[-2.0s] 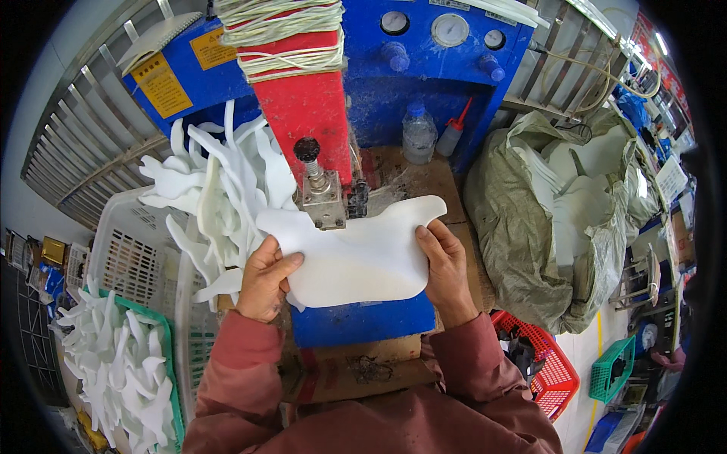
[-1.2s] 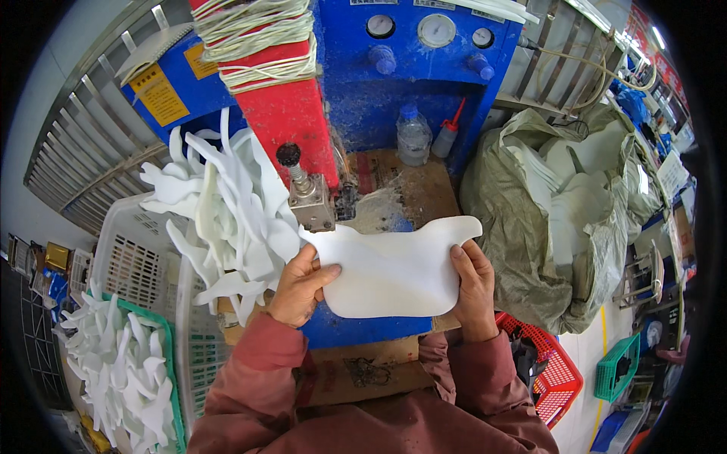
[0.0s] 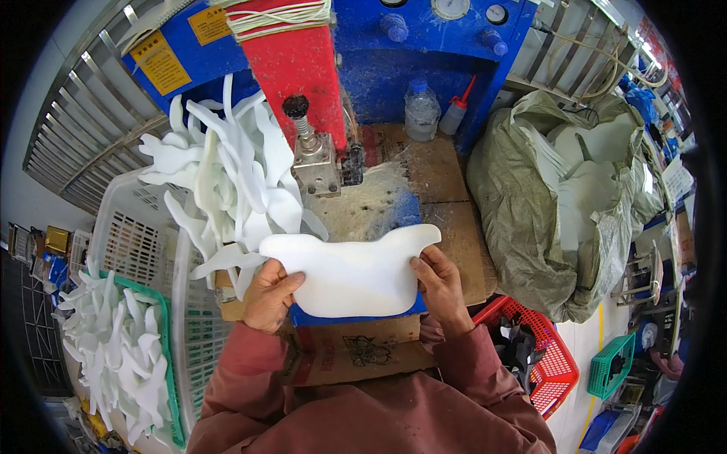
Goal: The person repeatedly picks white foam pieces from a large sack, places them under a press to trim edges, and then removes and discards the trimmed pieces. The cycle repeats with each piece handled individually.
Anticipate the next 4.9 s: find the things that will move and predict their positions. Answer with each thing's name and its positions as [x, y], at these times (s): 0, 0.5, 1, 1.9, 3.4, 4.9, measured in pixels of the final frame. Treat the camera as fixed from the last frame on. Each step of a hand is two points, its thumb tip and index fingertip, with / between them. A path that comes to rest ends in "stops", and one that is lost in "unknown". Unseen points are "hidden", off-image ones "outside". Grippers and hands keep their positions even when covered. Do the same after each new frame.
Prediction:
wide white foam panel: [352, 275] [333, 259] [327, 226] [348, 236] [360, 279] [360, 279]
narrow white foam strip: hidden hidden hidden hidden [318, 366] [355, 277]
left hand: [300, 274]/[302, 251] [280, 263]/[278, 237] [275, 227]/[275, 206] [294, 235]/[296, 213] [293, 388]/[302, 367] [308, 279]/[304, 266]
right hand: [413, 260]/[407, 258] [393, 239]/[387, 231] [393, 194]/[384, 185] [411, 210]/[404, 204] [355, 383]/[337, 342] [373, 309]/[356, 280]

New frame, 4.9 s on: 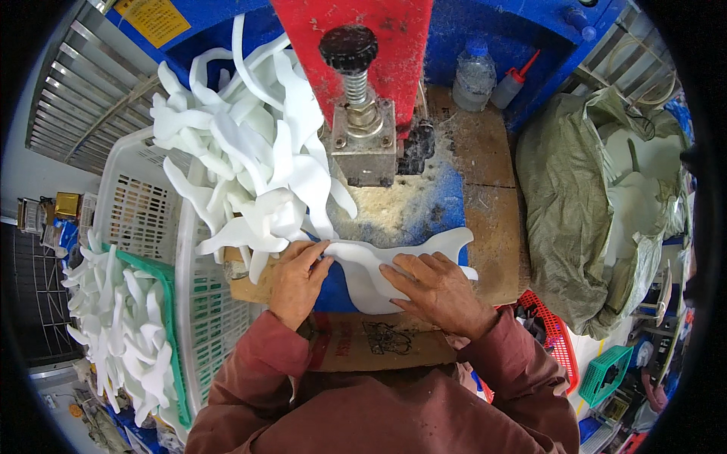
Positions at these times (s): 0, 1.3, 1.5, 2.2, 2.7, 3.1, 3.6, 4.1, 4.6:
wide white foam panel: [381, 286] [381, 286] [381, 286] [381, 286] [381, 286] [381, 286] [381, 286] [381, 286] [377, 307]
narrow white foam strip: [384, 263] [385, 255] [388, 255] [398, 259] [398, 258] [391, 254] [393, 254] [389, 251] [385, 246]
left hand: [330, 260]/[326, 244] [363, 264]/[364, 245] [373, 260]/[375, 244] [374, 265]/[376, 249] [368, 267]/[371, 247] [416, 278]/[423, 259] [414, 278]/[421, 259] [416, 275]/[422, 263] [422, 266]/[423, 245]
right hand: [400, 301]/[386, 269] [395, 270]/[389, 258] [401, 280]/[396, 262] [455, 242]/[451, 232] [449, 238]/[451, 226] [463, 242]/[463, 231] [463, 234]/[466, 230] [462, 235]/[466, 233] [453, 249]/[457, 236]

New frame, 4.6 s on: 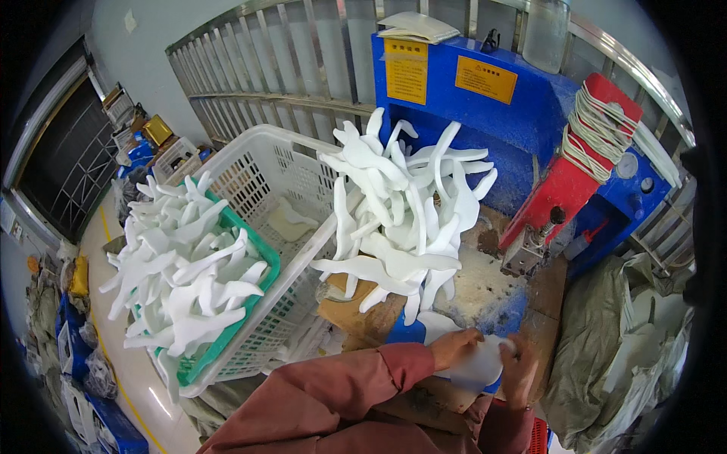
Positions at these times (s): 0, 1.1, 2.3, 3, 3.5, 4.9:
wide white foam panel: [463, 354] [489, 345] [489, 322] [509, 317] [428, 321] [471, 363]
narrow white foam strip: [454, 330] [467, 333] [481, 317] [506, 321] [437, 331] [462, 366]
left hand: [473, 355]/[480, 340] [419, 369]/[435, 341] [453, 310]/[459, 304] [466, 307]/[477, 303] [365, 316]/[392, 296] [414, 344]/[424, 326]
right hand: [504, 347]/[509, 339] [492, 335]/[486, 333] [488, 343]/[475, 339] [483, 347]/[474, 340] [493, 351]/[480, 346] [479, 389]/[477, 368]

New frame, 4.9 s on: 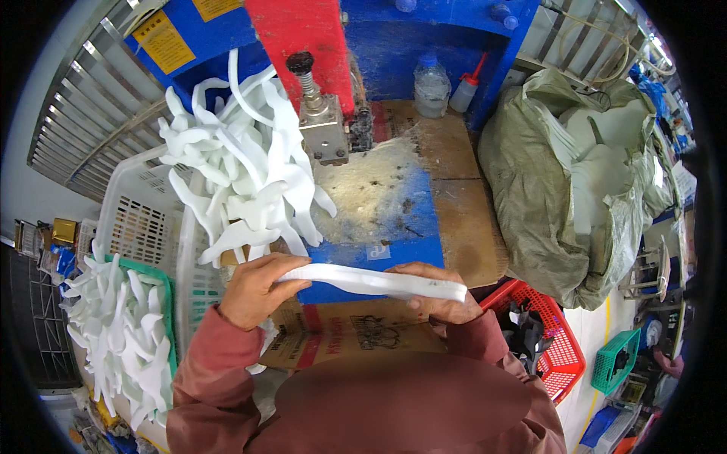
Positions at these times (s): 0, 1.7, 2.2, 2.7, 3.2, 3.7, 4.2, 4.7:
wide white foam panel: [373, 279] outside stops
wide white foam panel: hidden hidden hidden [530, 139] [537, 139] [554, 152] [673, 182] [338, 261]
right hand: [409, 300]/[395, 278] [567, 184]/[574, 168] [538, 199]/[543, 170] [526, 170]/[555, 149] [530, 162]/[547, 134] [566, 174]/[578, 156] [666, 226]/[668, 213] [408, 261]/[398, 250]

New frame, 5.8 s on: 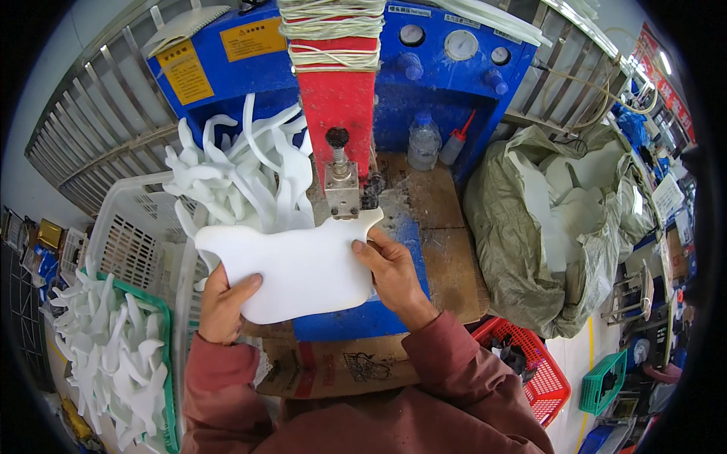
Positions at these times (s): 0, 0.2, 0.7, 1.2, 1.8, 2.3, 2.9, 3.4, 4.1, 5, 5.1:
wide white foam panel: [300, 270] [313, 264] [339, 256] [334, 249] [360, 255] [374, 258] [400, 268] [401, 280] [391, 297] [360, 326] [359, 327]
left hand: [256, 278]/[256, 250] [271, 269]/[272, 242] [299, 256]/[303, 231] [293, 246]/[295, 223] [317, 252]/[316, 225] [336, 258]/[333, 229] [361, 266]/[360, 241] [361, 278]/[361, 258] [346, 300]/[353, 279] [334, 157]/[314, 144] [341, 151]/[321, 147]
right hand: [354, 244]/[344, 233] [370, 238]/[359, 225] [397, 229]/[387, 217] [391, 220]/[381, 210] [416, 232]/[406, 221] [433, 239]/[423, 231] [455, 250]/[445, 241] [455, 267]/[447, 256] [447, 284]/[440, 272] [411, 304]/[401, 294] [410, 304]/[399, 295]

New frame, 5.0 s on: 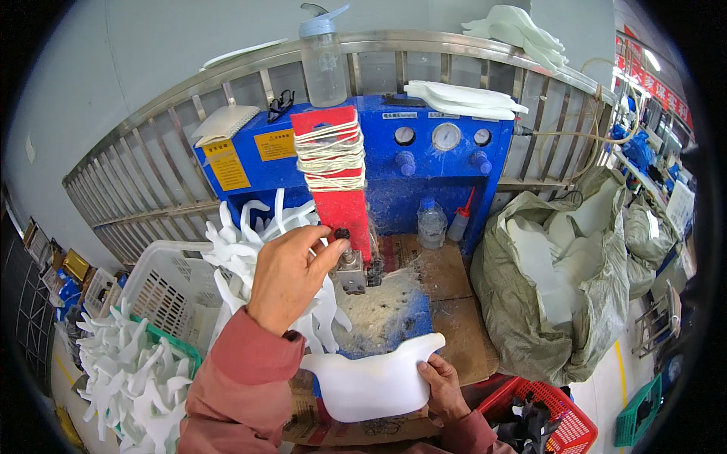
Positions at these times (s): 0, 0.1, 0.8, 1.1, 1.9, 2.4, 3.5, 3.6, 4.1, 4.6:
narrow white foam strip: hidden hidden hidden hidden [294, 315] [230, 295] [374, 395] [381, 388] [379, 379] [376, 373]
left hand: [342, 247]/[328, 236] [347, 242]/[333, 238] [346, 232]/[332, 238] [330, 248]/[319, 246] [300, 337]/[283, 306] [229, 301]/[228, 290] [357, 393]/[367, 386] [334, 388]/[337, 382] [329, 379]/[330, 369] [330, 372]/[328, 364]
right hand: [418, 365]/[410, 357] [416, 365]/[408, 358] [412, 367]/[403, 360] [416, 370]/[406, 363] [435, 362]/[440, 360] [419, 371]/[419, 366] [385, 418]/[373, 393] [398, 409]/[384, 386] [396, 396]/[379, 369] [386, 390]/[374, 366]

